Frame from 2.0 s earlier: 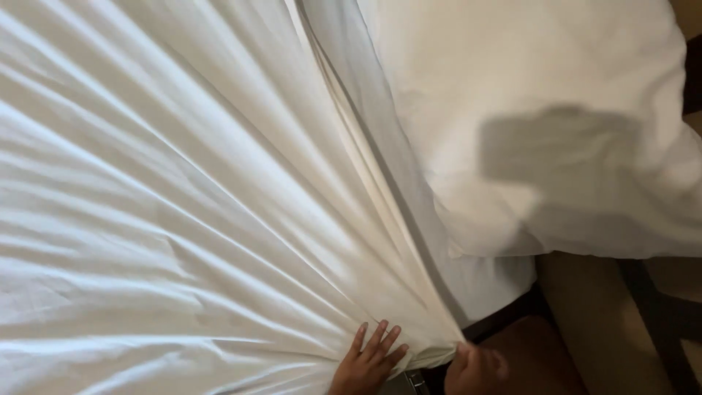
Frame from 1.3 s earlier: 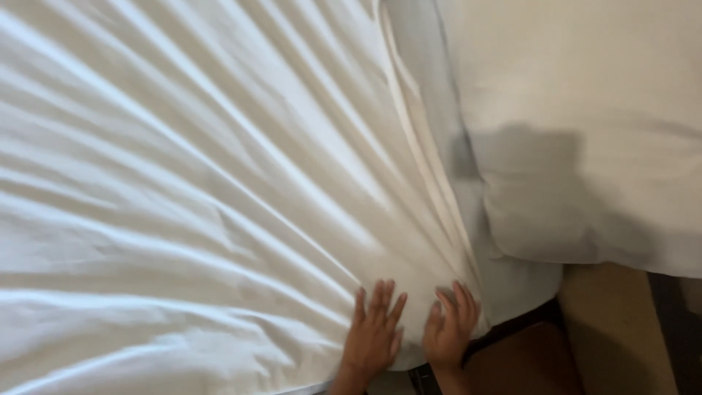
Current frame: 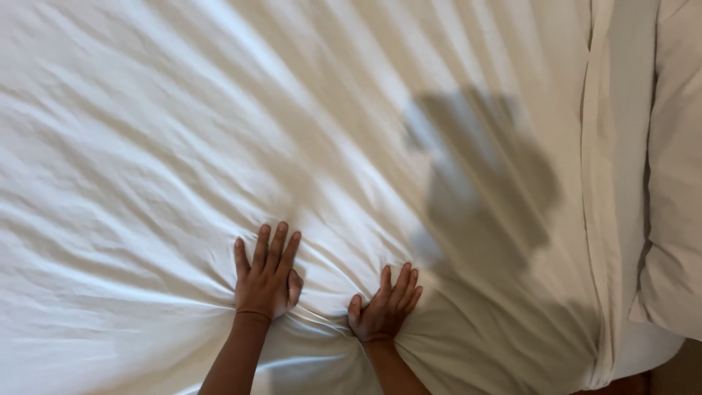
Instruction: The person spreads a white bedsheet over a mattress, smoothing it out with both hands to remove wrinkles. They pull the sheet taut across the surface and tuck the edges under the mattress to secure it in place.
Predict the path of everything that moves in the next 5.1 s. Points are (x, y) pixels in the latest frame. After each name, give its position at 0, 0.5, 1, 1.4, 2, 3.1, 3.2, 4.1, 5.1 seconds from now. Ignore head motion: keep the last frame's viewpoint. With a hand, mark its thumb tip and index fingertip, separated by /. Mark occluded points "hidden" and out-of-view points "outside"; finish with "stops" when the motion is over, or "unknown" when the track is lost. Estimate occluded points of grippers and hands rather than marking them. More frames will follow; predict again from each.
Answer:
white bedsheet: (296, 176) (339, 186) (357, 201) (338, 212) (248, 199) (275, 170) (262, 167) (158, 106) (145, 144)
left hand: (292, 272)/(294, 232) (301, 266)/(299, 226) (306, 257)/(311, 218) (335, 218)/(345, 172) (253, 297)/(273, 270) (221, 343)/(241, 308) (227, 338)/(241, 301) (49, 194)/(36, 145) (49, 189)/(48, 150)
right hand: (356, 290)/(388, 264) (371, 286)/(399, 260) (372, 286)/(402, 264) (402, 250)/(433, 231) (266, 341)/(309, 305) (283, 358)/(286, 323) (263, 343)/(276, 299) (134, 242)/(161, 212) (151, 236)/(156, 208)

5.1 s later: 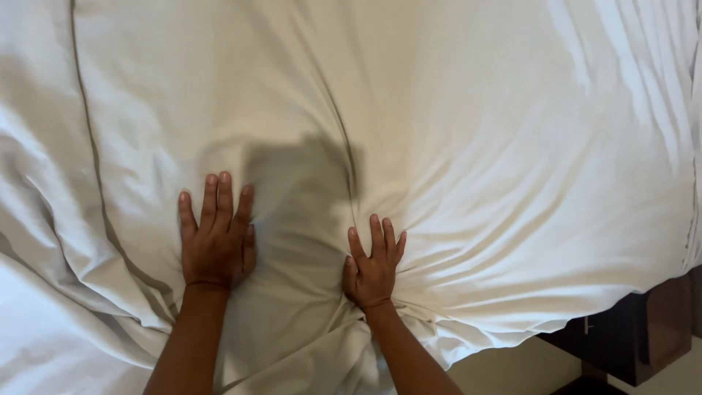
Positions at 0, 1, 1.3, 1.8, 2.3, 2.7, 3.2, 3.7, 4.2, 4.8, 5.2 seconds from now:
white bedsheet: (340, 165) (252, 171) (204, 174) (220, 168) (247, 181) (240, 189) (213, 192) (168, 176) (177, 209) (162, 208) (169, 243)
left hand: (249, 226)/(249, 185) (158, 253)/(194, 221) (96, 263)/(128, 227) (93, 278)/(93, 219) (116, 262)/(125, 212) (123, 265)/(131, 217) (131, 281)/(139, 223) outside outside outside outside
right hand: (351, 254)/(352, 227) (296, 293)/(302, 264) (223, 305)/(239, 276) (220, 311)/(246, 280) (225, 309)/(250, 277) (231, 310)/(257, 281) (244, 310)/(271, 284) (119, 376)/(160, 347) outside/(42, 353) outside outside

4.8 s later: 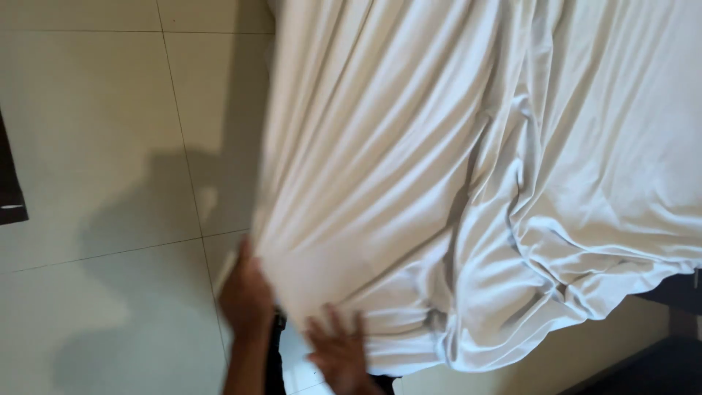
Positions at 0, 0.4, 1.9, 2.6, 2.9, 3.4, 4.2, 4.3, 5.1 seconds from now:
white bedsheet: (466, 159) (424, 195) (416, 195) (438, 124) (417, 83) (472, 92) (416, 148) (421, 150) (528, 121)
left hand: (254, 262)/(245, 239) (206, 273)/(194, 260) (441, 367)/(450, 350) (313, 199)/(291, 171) (290, 186)/(295, 182) (251, 186)/(268, 189) (443, 233)/(438, 199) (458, 232)/(448, 196) (532, 198)/(527, 170)
right hand: (308, 356)/(309, 332) (259, 342)/(257, 326) (481, 324)/(481, 318) (435, 205)/(465, 183) (309, 201)/(326, 164) (316, 213)/(316, 190) (475, 233)/(482, 205) (486, 229)/(497, 200) (559, 189)/(565, 164)

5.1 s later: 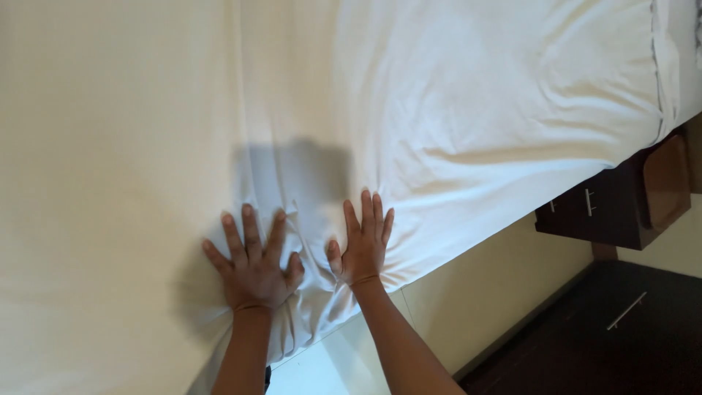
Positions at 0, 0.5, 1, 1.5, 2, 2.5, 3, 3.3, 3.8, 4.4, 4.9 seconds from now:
white bedsheet: (269, 148) (352, 84) (351, 54) (381, 20) (423, 35) (446, 32) (428, 34) (413, 39) (395, 50) (404, 41) (410, 42)
left hand: (295, 251)/(280, 214) (343, 248)/(333, 218) (358, 232)/(341, 205) (327, 180)/(314, 136) (464, 146)/(434, 114) (441, 150)/(419, 124) (434, 168)/(415, 142) (429, 170)/(414, 143) (425, 173)/(411, 145) (427, 174)/(410, 147) (430, 180)/(412, 155)
right hand: (331, 237)/(349, 201) (370, 242)/(384, 211) (386, 224)/(398, 199) (372, 164)/(388, 129) (500, 141)/(488, 110) (514, 142)/(505, 108) (509, 167)/(504, 137) (509, 165)/(504, 135) (497, 163)/(489, 145) (504, 160)/(492, 142) (512, 154)/(497, 137)

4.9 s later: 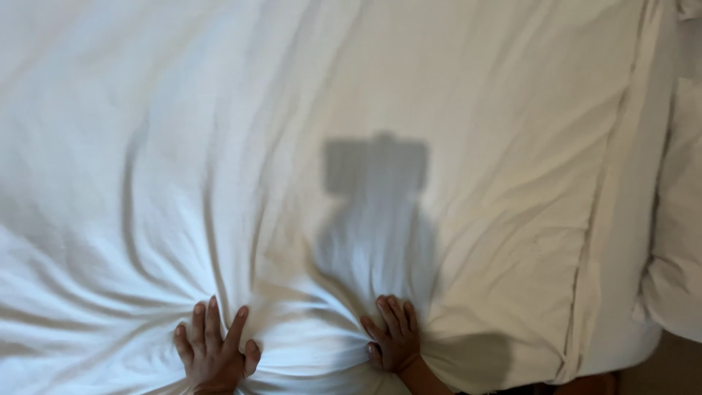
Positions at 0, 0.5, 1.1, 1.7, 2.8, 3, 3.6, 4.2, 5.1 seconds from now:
white bedsheet: (302, 192) (261, 205) (203, 226) (283, 244) (321, 223) (308, 221) (323, 217) (341, 236) (228, 250)
left hand: (251, 336)/(241, 303) (173, 319)/(170, 283) (194, 327)/(173, 291) (305, 372)/(301, 335) (392, 352)/(398, 326) (401, 360)/(409, 335) (435, 377)/(444, 350) (463, 392)/(467, 362) (301, 328)/(310, 338)
right hand: (371, 341)/(365, 315) (316, 337)/(309, 313) (315, 335)/(308, 307) (341, 354)/(338, 332) (484, 323)/(495, 311) (500, 321)/(496, 308) (553, 343)/(551, 330) (515, 377)/(528, 376) outside

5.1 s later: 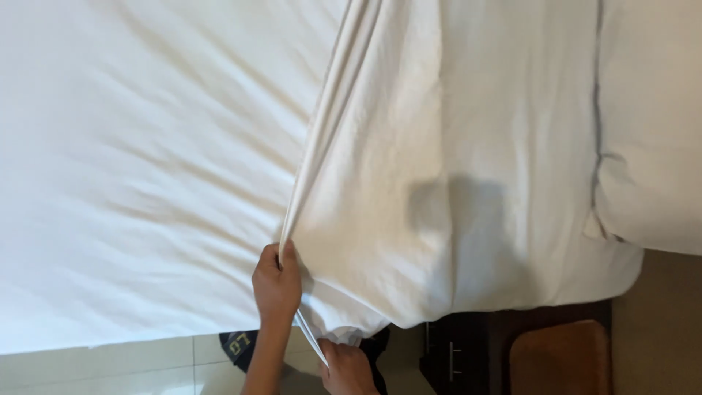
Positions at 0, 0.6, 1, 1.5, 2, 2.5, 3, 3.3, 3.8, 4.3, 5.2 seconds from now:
white bedsheet: (219, 165) (196, 138) (203, 137) (184, 135) (171, 133) (194, 113) (315, 150) (311, 155) (320, 160) (289, 159) (319, 166)
left hand: (286, 241)/(297, 256) (285, 238)/(269, 211) (261, 221)/(255, 192) (264, 234)/(273, 203) (202, 204)/(212, 196) (236, 177)/(234, 150) (531, 222)/(541, 198) (444, 233)/(453, 223) (350, 170)/(286, 158) (351, 188)/(343, 198) (371, 171)/(370, 173)
right hand: (325, 362)/(323, 345) (402, 257)/(412, 240) (397, 210)/(419, 187) (287, 319)/(320, 287) (240, 296)/(234, 301) (285, 290)/(286, 286) (538, 302)/(533, 304) (513, 308)/(514, 312) (356, 299)/(369, 303) (376, 313)/(385, 306) (400, 319)/(403, 320)

